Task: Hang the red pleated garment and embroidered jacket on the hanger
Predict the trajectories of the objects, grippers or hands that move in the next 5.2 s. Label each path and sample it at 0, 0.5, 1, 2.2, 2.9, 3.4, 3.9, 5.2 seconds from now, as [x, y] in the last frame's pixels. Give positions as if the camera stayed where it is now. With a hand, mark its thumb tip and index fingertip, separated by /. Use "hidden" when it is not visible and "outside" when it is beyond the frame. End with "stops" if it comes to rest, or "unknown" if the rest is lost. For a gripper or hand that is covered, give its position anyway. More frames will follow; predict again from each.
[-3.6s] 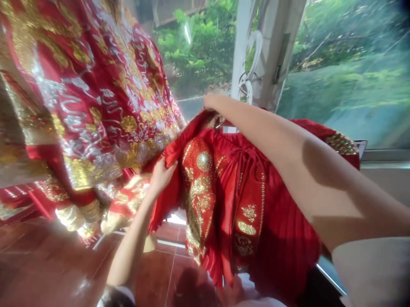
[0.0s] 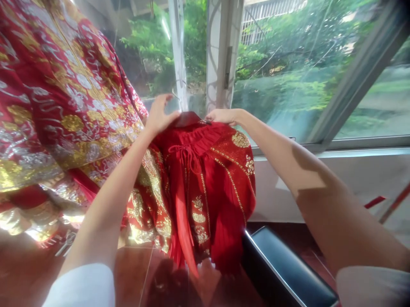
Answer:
red jacket with gold embroidery: [152, 183] [143, 172] [143, 177] [189, 173] [190, 174] [196, 174] [197, 180] [192, 176]
left hand: [181, 113]/[176, 102] [212, 115]/[205, 110] [205, 115]/[206, 112] [172, 122]/[177, 104] [156, 122]/[154, 131] [144, 146]/[147, 151] [145, 140]/[152, 146] [144, 135]/[153, 140]
right hand: [208, 128]/[205, 128] [212, 114]/[213, 118] unknown

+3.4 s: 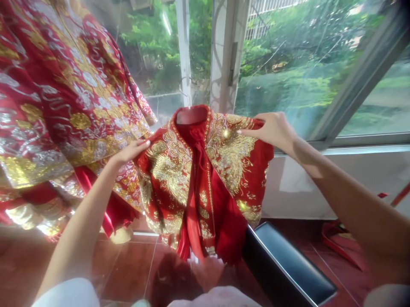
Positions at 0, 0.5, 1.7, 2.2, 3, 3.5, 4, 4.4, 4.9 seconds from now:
red jacket with gold embroidery: [202, 171] [203, 177] [197, 173] [198, 173] [198, 174] [198, 172] [198, 167] [198, 162] [199, 159]
left hand: [151, 143]/[153, 149] [151, 137]/[157, 143] [150, 132]/[158, 137] [162, 138]/[161, 139] [162, 151]/[162, 149] [169, 214]/[173, 205] [195, 203]/[198, 203] [186, 230]/[185, 232] [188, 227]/[187, 226]
right hand: [239, 133]/[248, 130] [255, 121]/[259, 130] [236, 129]/[237, 129] [227, 117]/[245, 123] [232, 148]/[230, 146] [240, 201]/[233, 198] [203, 194]/[200, 186] [217, 234]/[221, 230] [216, 230]/[218, 229]

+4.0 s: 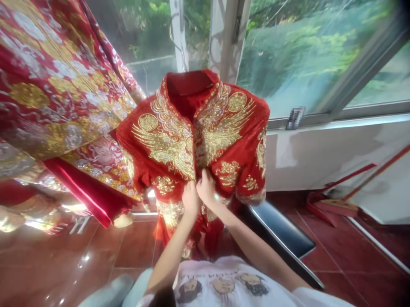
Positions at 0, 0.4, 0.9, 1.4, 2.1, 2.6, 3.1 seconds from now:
red jacket with gold embroidery: [195, 149] [194, 143] stops
left hand: [194, 188]/[197, 188] [186, 214]/[185, 215] [188, 211]/[186, 210] [204, 215]/[204, 216] unknown
right hand: [202, 179]/[198, 170] [217, 215]/[221, 211] [217, 212]/[218, 210] [211, 217]/[214, 209] [210, 219]/[213, 214] [206, 219]/[209, 221] [205, 219]/[208, 220]

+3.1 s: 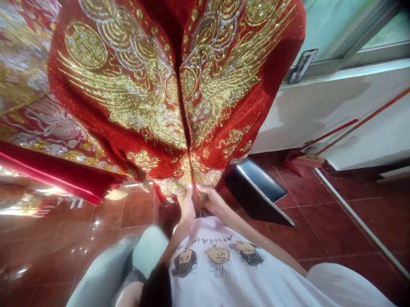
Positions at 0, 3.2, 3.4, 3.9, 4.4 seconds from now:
red jacket with gold embroidery: [181, 101] [178, 114] [175, 109] [180, 115] [180, 115]
right hand: [196, 187]/[199, 188] [176, 81]/[178, 83] [174, 66]/[174, 63] unknown

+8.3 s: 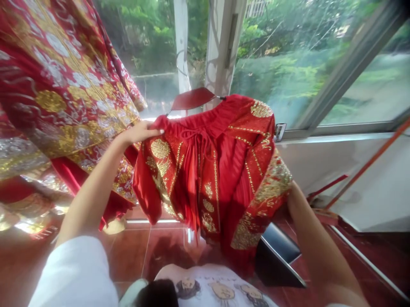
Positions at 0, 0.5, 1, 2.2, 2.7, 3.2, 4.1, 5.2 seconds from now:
red jacket with gold embroidery: hidden hidden [255, 236] [225, 213] stops
red pleated skirt: [202, 175] [191, 170] [188, 166] [190, 167] [188, 165] [192, 166] [192, 170] [192, 172]
left hand: [161, 133]/[158, 135] [148, 126]/[141, 129] [180, 155]/[183, 149] [186, 172]/[187, 169] [184, 172]/[183, 167] [186, 166]/[182, 161] [178, 171]/[179, 165] [118, 123]/[119, 122]

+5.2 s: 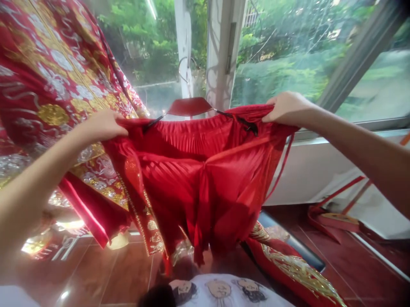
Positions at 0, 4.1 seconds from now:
red pleated skirt: [202, 183] [199, 172]
left hand: [123, 133]/[124, 132] [224, 99]/[230, 96]
right hand: [260, 121]/[265, 119] [224, 145]/[215, 142]

